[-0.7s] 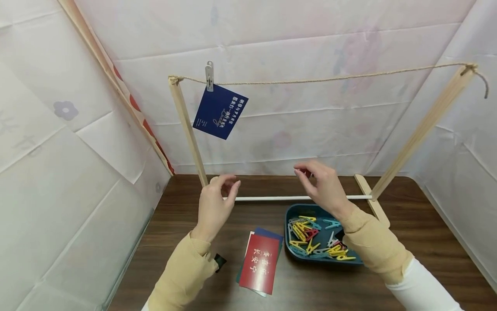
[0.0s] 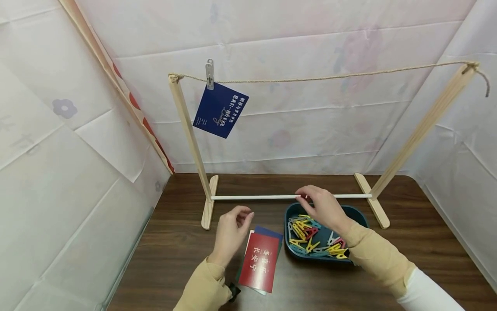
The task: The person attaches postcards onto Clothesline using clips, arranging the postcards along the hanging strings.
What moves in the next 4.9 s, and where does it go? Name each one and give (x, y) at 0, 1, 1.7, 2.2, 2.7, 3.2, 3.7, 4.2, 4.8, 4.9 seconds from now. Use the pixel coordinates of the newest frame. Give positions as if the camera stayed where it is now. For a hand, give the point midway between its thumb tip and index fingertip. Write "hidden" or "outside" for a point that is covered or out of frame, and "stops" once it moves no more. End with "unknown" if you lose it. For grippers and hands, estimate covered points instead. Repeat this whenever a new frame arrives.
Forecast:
left hand: (246, 214) (274, 239) (283, 244) stops
right hand: (291, 199) (297, 214) (299, 218) (300, 222) (301, 221) (302, 220) (306, 219) (306, 216) (309, 212) (309, 212)

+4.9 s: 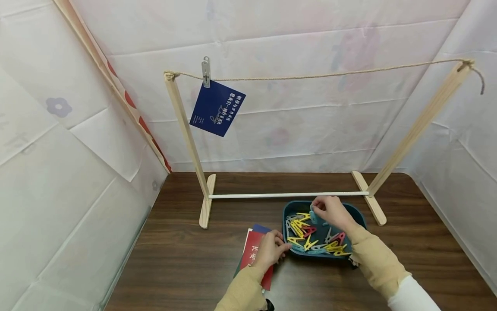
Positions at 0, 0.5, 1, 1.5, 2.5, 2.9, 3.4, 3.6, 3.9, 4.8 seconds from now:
light blue clothespin: (314, 216) (310, 217) (307, 222) (306, 226) (306, 231) (305, 232) (302, 233) (302, 234) (303, 235) (311, 238)
left hand: (281, 244) (281, 244) (279, 242) (291, 240) (295, 240) (293, 240) (291, 240) (291, 241) (292, 242) (266, 246)
right hand: (307, 210) (305, 213) (303, 215) (304, 220) (306, 224) (308, 223) (305, 229) (305, 231) (306, 232) (313, 235)

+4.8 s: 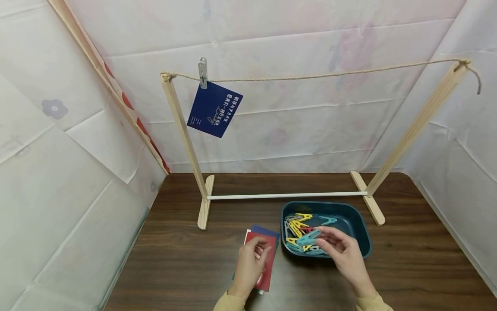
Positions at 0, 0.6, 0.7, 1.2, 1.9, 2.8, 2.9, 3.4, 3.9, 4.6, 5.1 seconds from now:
red postcard with white characters: (257, 261) (257, 261) (257, 261) (259, 262) (258, 261) (255, 262) (255, 261) (257, 258) (260, 251) (262, 243) (265, 233)
light blue clothespin: (309, 238) (311, 240) (311, 240) (311, 242) (311, 245) (314, 246) (314, 247) (316, 244) (315, 238) (313, 223) (307, 207)
left hand: (264, 247) (251, 256) (250, 257) (246, 260) (243, 260) (239, 256) (240, 255) (244, 252) (245, 245) (245, 240) (247, 231)
right hand: (311, 235) (314, 237) (314, 238) (315, 240) (315, 241) (318, 242) (318, 242) (320, 240) (318, 235) (313, 221) (308, 205)

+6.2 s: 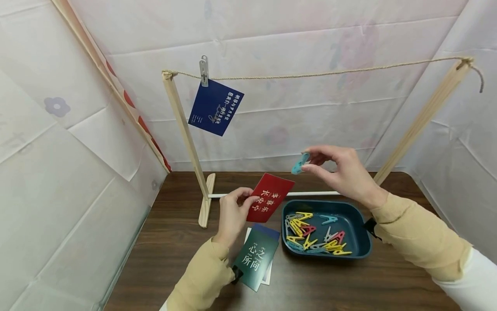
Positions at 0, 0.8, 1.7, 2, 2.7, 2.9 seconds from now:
red postcard with white characters: (269, 198) (270, 173) (269, 152) (268, 144) (266, 128) hidden
light blue clothespin: (301, 163) (294, 130) (284, 99) (279, 91) (272, 74) hidden
left hand: (250, 196) (251, 169) (249, 147) (249, 139) (247, 122) unknown
right hand: (298, 162) (289, 128) (277, 94) (271, 85) (263, 69) unknown

